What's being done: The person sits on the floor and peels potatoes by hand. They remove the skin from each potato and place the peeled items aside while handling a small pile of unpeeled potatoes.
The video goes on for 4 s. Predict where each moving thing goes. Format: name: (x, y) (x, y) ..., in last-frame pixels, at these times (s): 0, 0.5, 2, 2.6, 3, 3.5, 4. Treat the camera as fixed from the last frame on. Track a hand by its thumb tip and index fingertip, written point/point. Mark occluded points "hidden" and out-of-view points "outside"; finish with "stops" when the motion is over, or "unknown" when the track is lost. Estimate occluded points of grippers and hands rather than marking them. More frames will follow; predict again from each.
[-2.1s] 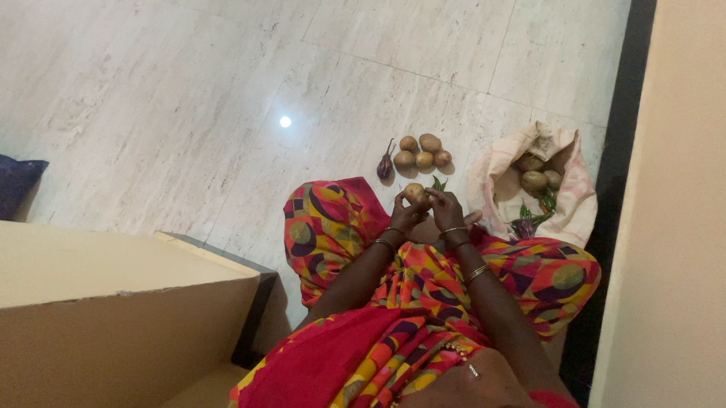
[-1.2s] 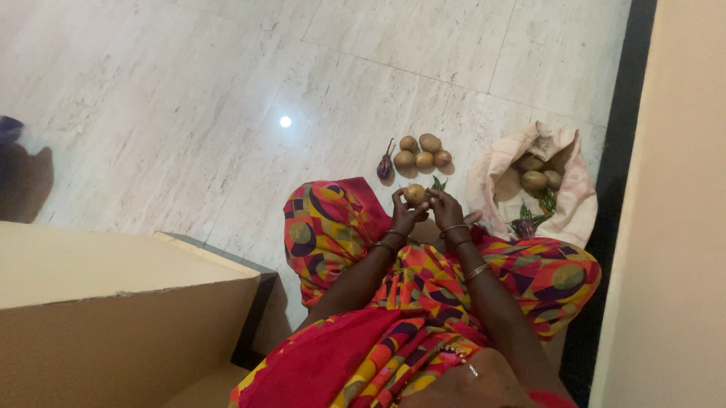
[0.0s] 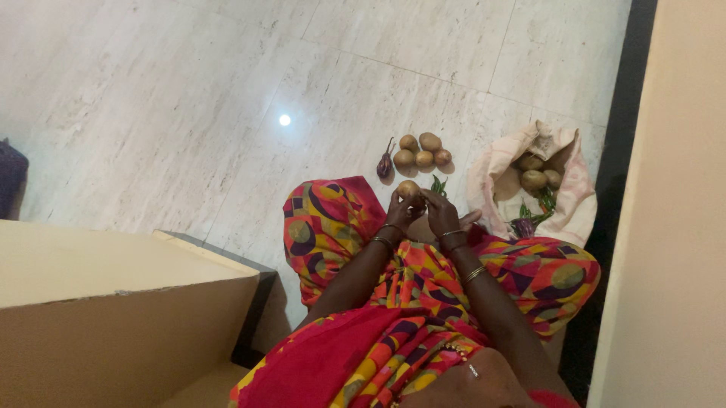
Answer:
large brown potato: (410, 192) (420, 194) (432, 199) (423, 192) (425, 192) (427, 198) (426, 199)
left hand: (414, 190)/(407, 184) (421, 197)/(417, 185) (425, 202)/(428, 186) (423, 199)/(419, 185) (425, 200)/(426, 189) (431, 210)/(433, 191) (429, 205)/(433, 193)
right hand: (427, 200)/(422, 190) (437, 192)/(433, 183) (445, 185)/(437, 180) (434, 196)/(429, 184) (437, 189)/(435, 180) (429, 192)/(426, 184) (432, 193)/(432, 187)

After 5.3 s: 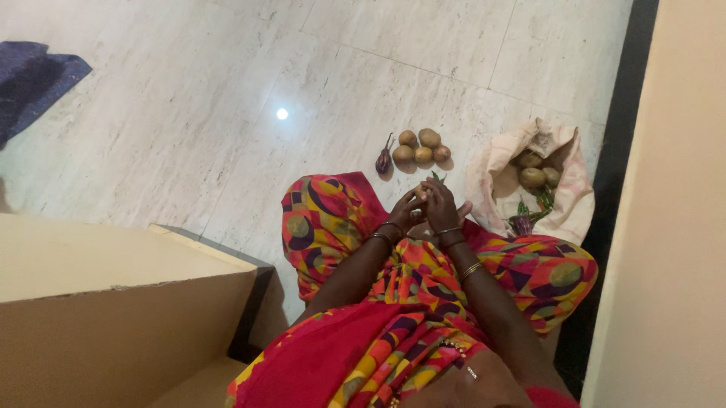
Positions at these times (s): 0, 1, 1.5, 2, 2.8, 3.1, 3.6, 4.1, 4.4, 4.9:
large brown potato: (422, 192) (413, 190) (398, 181) (399, 178) (397, 177) (397, 176) (399, 174) (395, 184) stops
striped purple eggplant: (521, 224) (521, 224) (521, 224) (521, 224) (521, 224) (521, 226) (520, 228) (506, 213) (493, 199) (418, 203)
round brown potato: (532, 178) (532, 178) (532, 178) (535, 183) (526, 188) (523, 190) (532, 192) stops
left hand: (426, 198)/(426, 187) (417, 202)/(410, 179) (401, 188)/(396, 174) (405, 200)/(394, 178) (402, 195)/(401, 173) (396, 180)/(403, 163) (402, 186)/(402, 165) (427, 213)/(422, 204) (420, 217)/(425, 218) (412, 203)/(417, 195)
right hand: (429, 191)/(425, 184) (422, 201)/(422, 196) (571, 150)/(561, 153) (527, 175)/(538, 166) (507, 196)/(524, 183) (508, 191)/(525, 173) (515, 222)/(523, 221) (511, 211)/(526, 204) (487, 190)/(505, 180) (440, 199)/(443, 198)

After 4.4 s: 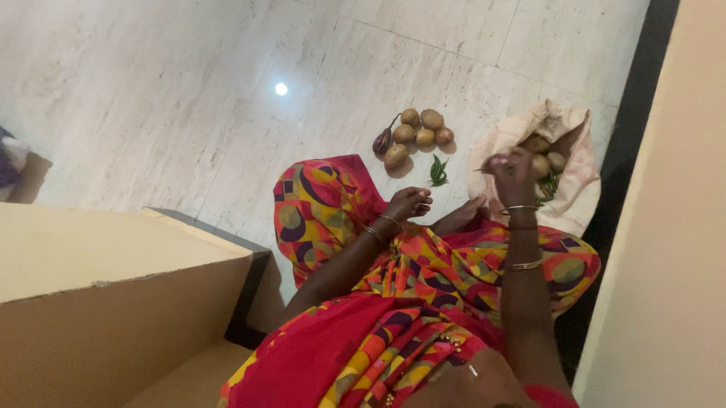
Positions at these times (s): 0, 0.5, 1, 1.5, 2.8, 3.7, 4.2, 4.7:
striped purple eggplant: (497, 165) (421, 174) (426, 179) (416, 167) (418, 169) (417, 167) (420, 168) (432, 184)
left hand: (425, 191)/(430, 192) (417, 177)/(422, 168) (418, 178)/(427, 173) (409, 172)/(412, 164) (418, 179)/(418, 164) (411, 171)/(417, 165) (413, 172)/(421, 168) (423, 181)/(435, 176)
right hand: (495, 162)/(513, 151) (446, 172)/(449, 171) (439, 176)/(437, 167) (426, 184)/(419, 176) (431, 178)/(428, 170) (424, 183)/(423, 175) (429, 179)/(427, 171) (444, 170)/(446, 161)

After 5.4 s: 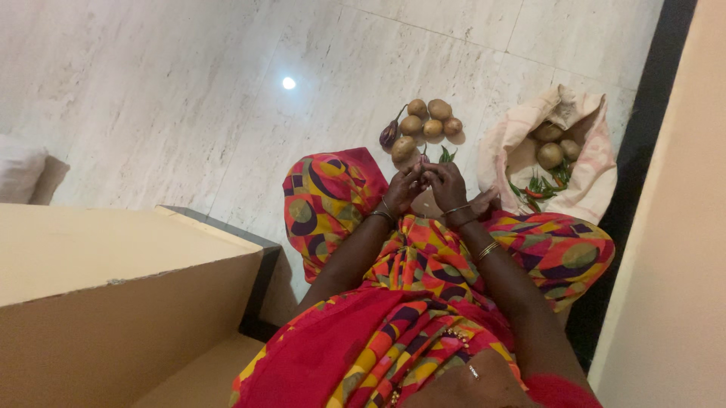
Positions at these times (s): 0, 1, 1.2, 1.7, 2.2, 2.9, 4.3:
left hand: (416, 165)/(424, 166) (427, 176)/(433, 167) (427, 180)/(431, 166) (425, 178)/(428, 165) (418, 166)/(420, 164) stops
right hand: (428, 173)/(426, 164) (443, 169)/(441, 164) (446, 168)/(443, 166) (446, 169)/(440, 166) (428, 173)/(427, 157) (436, 166)/(432, 159) (423, 184)/(432, 159)

